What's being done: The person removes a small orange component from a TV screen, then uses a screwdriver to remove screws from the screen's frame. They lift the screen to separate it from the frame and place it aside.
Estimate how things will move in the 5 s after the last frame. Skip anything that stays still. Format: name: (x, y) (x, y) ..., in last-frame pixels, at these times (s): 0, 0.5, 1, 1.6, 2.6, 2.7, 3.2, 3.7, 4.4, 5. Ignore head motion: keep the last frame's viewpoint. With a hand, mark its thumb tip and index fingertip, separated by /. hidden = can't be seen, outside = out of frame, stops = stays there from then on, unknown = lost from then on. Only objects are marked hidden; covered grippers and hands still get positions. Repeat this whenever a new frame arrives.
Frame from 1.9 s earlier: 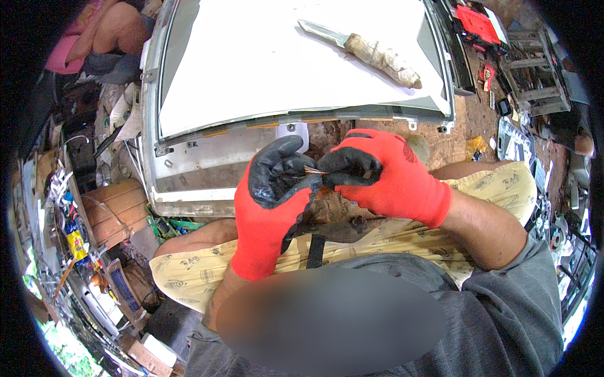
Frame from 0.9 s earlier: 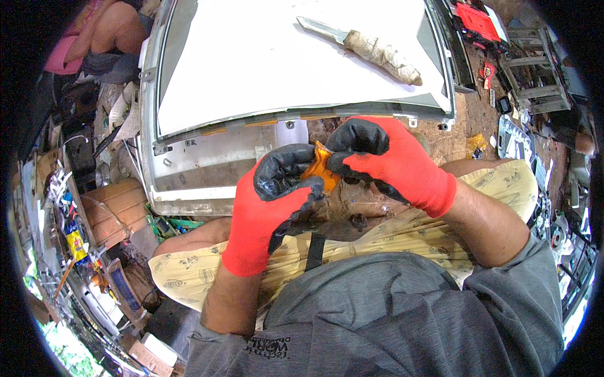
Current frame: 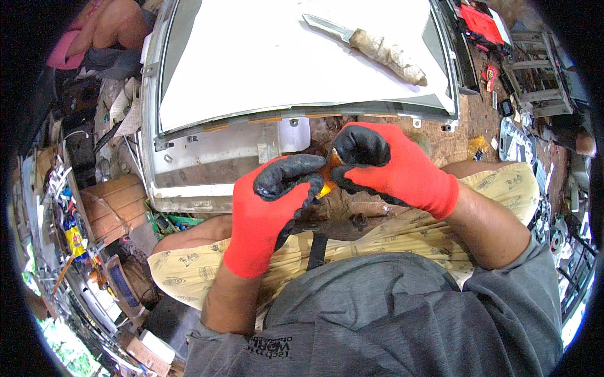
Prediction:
small orange flex circuit: (329, 173) (327, 159) (325, 156) (321, 150) (322, 152) (323, 151) (318, 161) (319, 169) (318, 156) (186, 202)
left hand: (314, 184)/(313, 165) (331, 196)/(311, 132) (321, 189)/(302, 131) (307, 172)/(291, 134) (307, 176)/(289, 137) (307, 175)/(292, 135) (311, 175)/(307, 153) (307, 175)/(309, 155) (311, 168)/(300, 137) (322, 176)/(312, 152)
right hand: (350, 178)/(340, 157) (347, 152)/(343, 146) (342, 151)/(339, 150) (352, 149)/(340, 144) (348, 164)/(335, 149) (348, 160)/(333, 146) (346, 177)/(330, 157) (336, 184)/(324, 172) (339, 167)/(331, 163) (351, 160)/(344, 148)

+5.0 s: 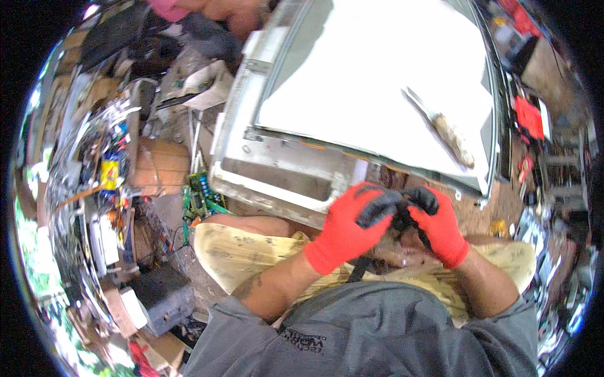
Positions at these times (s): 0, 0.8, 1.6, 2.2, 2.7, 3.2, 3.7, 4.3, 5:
small orange flex circuit: (274, 192) (160, 189) hidden hidden hidden hidden hidden hidden hidden
knife with wrapped handle: (441, 126) (441, 126) (441, 126) (441, 126) (441, 126) (447, 126) (471, 118) (466, 117) (461, 115)
left hand: (386, 213)/(387, 194) (161, 202)/(155, 193) (115, 208)/(116, 214) (109, 211)/(107, 218) (105, 230)/(94, 235) (252, 192)/(244, 151) (342, 165)/(351, 136) (347, 172)/(359, 145) (353, 160)/(366, 147)
right hand: (407, 209)/(404, 199) (410, 208)/(405, 191) (408, 222)/(401, 211) (386, 240)/(385, 219) (427, 237)/(423, 213) (448, 156)/(458, 129) (483, 137)/(485, 122) (484, 145)/(485, 123) (480, 146)/(482, 118)

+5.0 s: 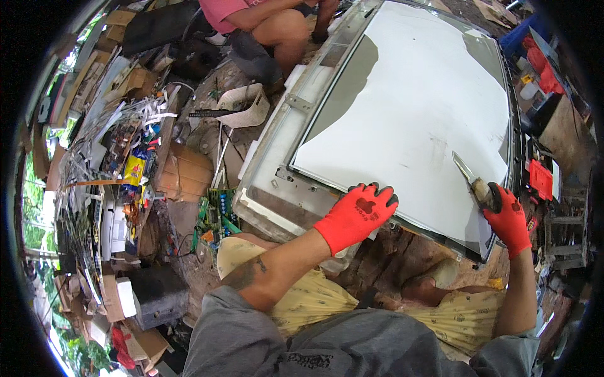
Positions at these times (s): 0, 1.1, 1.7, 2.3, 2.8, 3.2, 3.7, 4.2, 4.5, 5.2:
knife with wrapped handle: (476, 184) (476, 183) (519, 164) (520, 175) (520, 190) (507, 197) (513, 205) (511, 215) stops
left hand: (374, 214)/(387, 203) (306, 139)/(293, 142) (308, 133)/(292, 140) (307, 131)/(296, 114) (382, 225)/(409, 189) (383, 225)/(410, 197) (382, 222)/(403, 191) (384, 221)/(406, 197) (385, 221)/(403, 202) (391, 225)/(406, 208)
right hand: (488, 212)/(494, 185) (484, 210)/(492, 186) (519, 181)/(519, 175) (520, 191)/(520, 187) (521, 200)/(524, 202) (508, 209)/(513, 206) (515, 225)/(515, 221) (487, 262)/(486, 261) (487, 257)/(483, 257) (489, 251)/(485, 257)

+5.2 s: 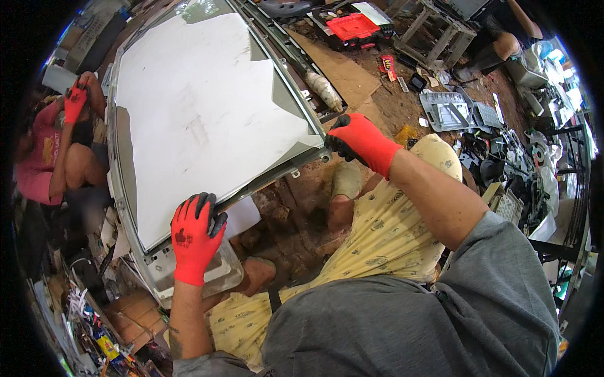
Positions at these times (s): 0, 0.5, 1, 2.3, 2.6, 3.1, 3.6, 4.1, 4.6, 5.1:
broken white TV screen panel with metal frame: (191, 104) (192, 100) (186, 92) (185, 103) (186, 102) (192, 102) (198, 99) stops
left hand: (220, 220)/(212, 199) (222, 217)/(212, 199) (226, 218)/(212, 200) (212, 223)/(202, 205) (214, 222)/(205, 202) (219, 221)/(207, 203) (222, 221)/(211, 202) (220, 220)/(211, 202) (218, 230)/(207, 210) (213, 233)/(205, 210)
right hand: (328, 134)/(334, 142) (323, 129)/(324, 139) (323, 118)/(321, 132) (310, 128)/(319, 151) (307, 133)/(320, 152) (316, 135)/(326, 131) (306, 85)/(296, 75) (300, 81)/(295, 73) (314, 54)/(295, 73) (309, 61)/(294, 71)

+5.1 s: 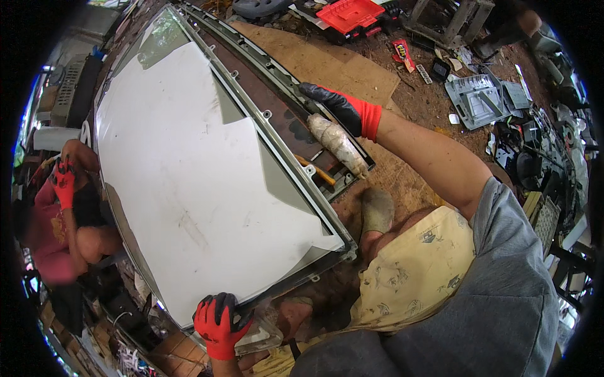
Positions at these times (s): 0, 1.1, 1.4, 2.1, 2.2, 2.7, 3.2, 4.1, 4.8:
right hand: (304, 90)/(288, 107) (307, 102)/(309, 134) (308, 101)/(294, 127) (309, 101)/(290, 115) (310, 101)/(290, 115) (308, 95)/(285, 119) (309, 101)/(289, 116) (271, 63)/(253, 81) (295, 60)/(278, 69)

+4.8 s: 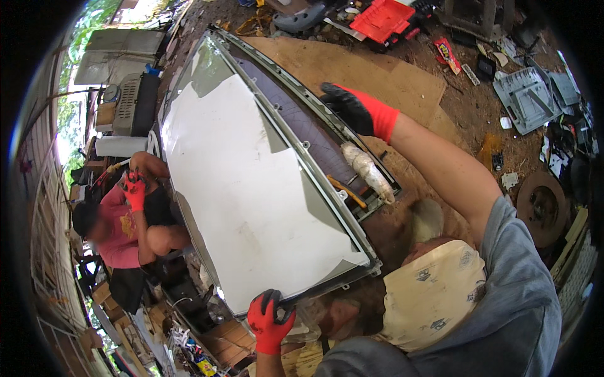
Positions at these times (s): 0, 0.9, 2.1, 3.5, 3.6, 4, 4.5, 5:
broken white TV screen panel with metal frame: (238, 181) (238, 181) (236, 203) (225, 228) (218, 220) stops
left hand: (290, 311)/(278, 294) (253, 331)/(251, 326) (227, 311)/(234, 310) (269, 321)/(258, 307) (269, 320)/(257, 306) (260, 315)/(249, 304) (258, 318)/(274, 306) (265, 311)/(270, 298)
right hand: (326, 87)/(314, 97) (309, 251)/(300, 227) (359, 153)/(364, 139) (324, 258)/(300, 223) (324, 257)/(300, 222) (316, 250)/(297, 220) (336, 196)/(345, 164) (334, 200)/(345, 174)

